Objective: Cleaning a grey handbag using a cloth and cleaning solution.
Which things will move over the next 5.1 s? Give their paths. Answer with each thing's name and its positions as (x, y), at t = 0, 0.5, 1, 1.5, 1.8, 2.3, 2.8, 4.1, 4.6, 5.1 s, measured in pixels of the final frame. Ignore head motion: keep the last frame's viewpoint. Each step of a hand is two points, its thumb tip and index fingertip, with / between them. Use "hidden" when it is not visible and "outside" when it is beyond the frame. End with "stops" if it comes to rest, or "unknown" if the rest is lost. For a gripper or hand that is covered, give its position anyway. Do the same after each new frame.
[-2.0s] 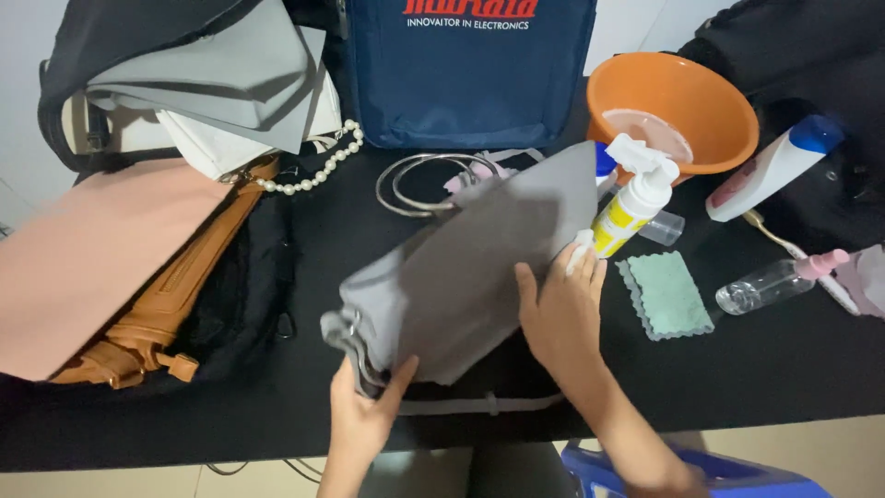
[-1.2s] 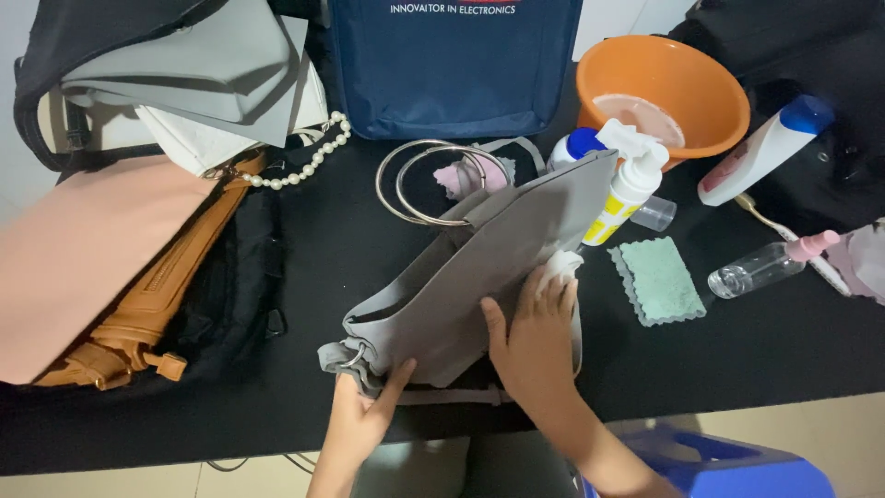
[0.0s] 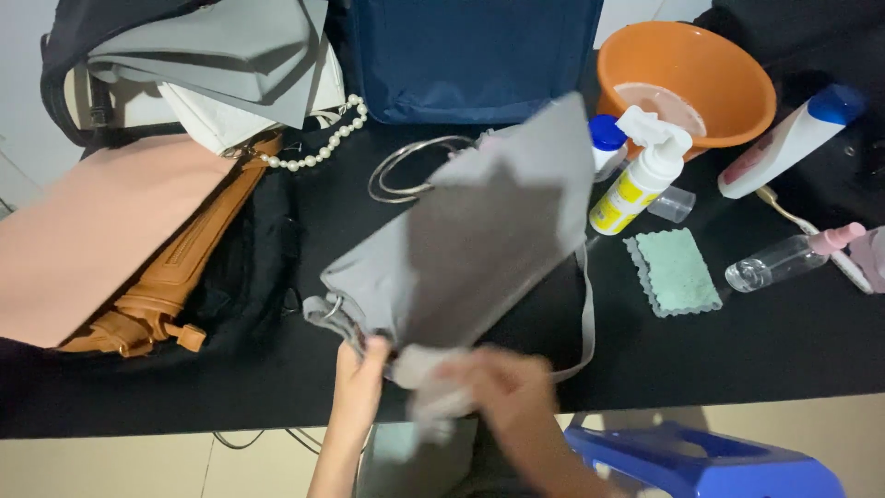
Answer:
grey handbag with metal ring handles: (467, 235) (472, 243) (469, 241) (475, 248) (474, 248) (475, 248) (471, 244) (465, 251) stops
white wiping cloth: (433, 385) (657, 172) (624, 206) (597, 220) (582, 235) (541, 261) (439, 349) (544, 241) (433, 334) (633, 174)
left hand: (381, 329)/(393, 321) (407, 333)/(396, 305) (406, 334)/(395, 310) (411, 341)/(397, 310) (413, 341)/(402, 309) (411, 344)/(401, 312) (404, 342)/(397, 314) (396, 345)/(394, 324) stops
right hand: (468, 365)/(440, 372) (647, 201)/(681, 159) (636, 245)/(634, 200) (559, 237)/(594, 197) (537, 249)/(570, 210) (488, 292)/(523, 245) (466, 348)/(448, 315) (516, 279)/(526, 221) (461, 364)/(426, 333) (602, 205)/(633, 151)

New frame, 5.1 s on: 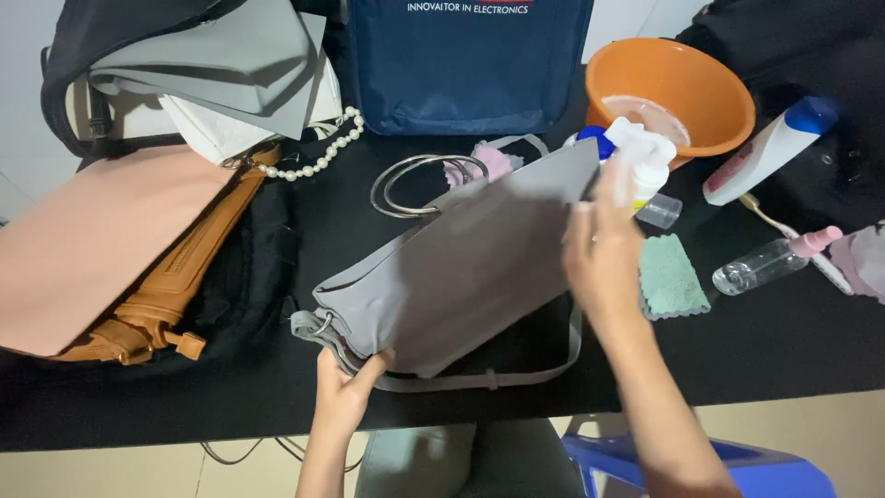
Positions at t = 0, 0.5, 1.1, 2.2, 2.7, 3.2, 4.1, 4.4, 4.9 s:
white wiping cloth: (618, 180) (563, 187) (499, 213) (598, 155) (540, 174) (494, 203) (399, 313) (458, 301) (601, 155)
right hand: (590, 209)/(618, 158) (526, 231)/(536, 185) (470, 274)/(474, 224) (548, 188)/(586, 138) (493, 220)/(504, 167) (457, 262)/(465, 203) (409, 386)/(373, 345) (471, 357)/(438, 324) (548, 214)/(567, 155)

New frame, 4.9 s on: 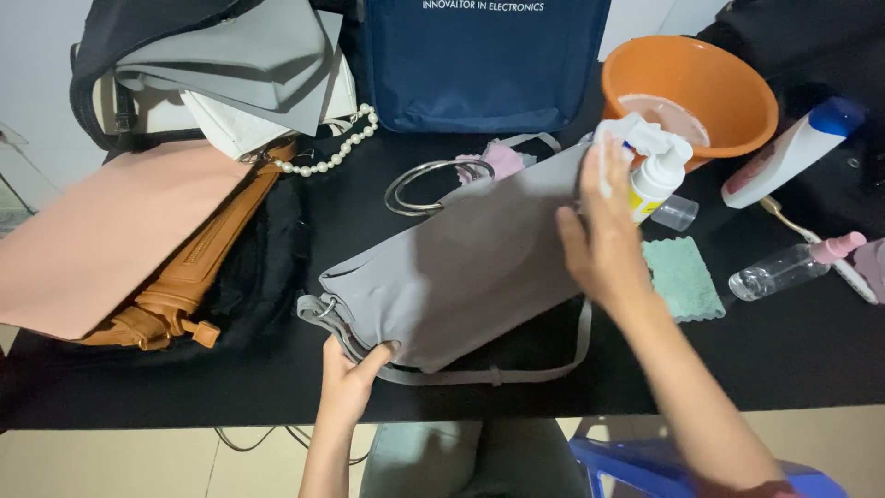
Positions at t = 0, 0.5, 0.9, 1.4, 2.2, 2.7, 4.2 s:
white wiping cloth: (613, 152) (396, 241) (385, 321) (562, 224) (585, 199) (529, 208) (600, 212)
right hand: (558, 211)/(578, 152) (383, 327)/(367, 262) (408, 384)/(371, 348) (554, 277)/(545, 238) (549, 277)/(551, 206) (510, 277)/(509, 216) (582, 263)/(587, 215)

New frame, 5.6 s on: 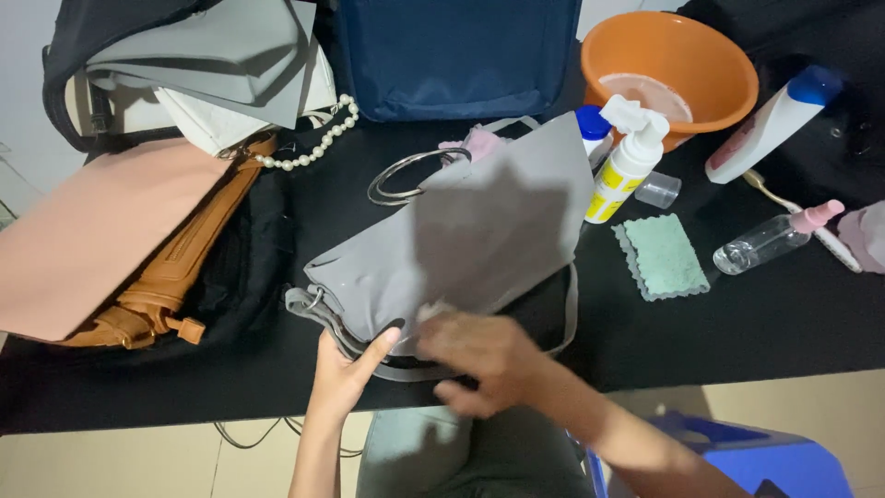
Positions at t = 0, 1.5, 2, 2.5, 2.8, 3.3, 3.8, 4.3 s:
white wiping cloth: (436, 321) (353, 312) (467, 306) (557, 162) (368, 244) (385, 236) (421, 205) (470, 159)
left hand: (396, 329)/(381, 293) (327, 327)/(339, 277) (384, 327)/(367, 302) (384, 319)/(370, 296) (382, 321)/(375, 309) (385, 317)/(378, 306) stops
right hand: (443, 379)/(424, 343) (375, 396)/(338, 354) (497, 345)/(468, 325) (567, 209)/(556, 166) (366, 342)/(337, 272) (370, 323)/(365, 251) (406, 303)/(414, 223) (429, 256)/(449, 181)

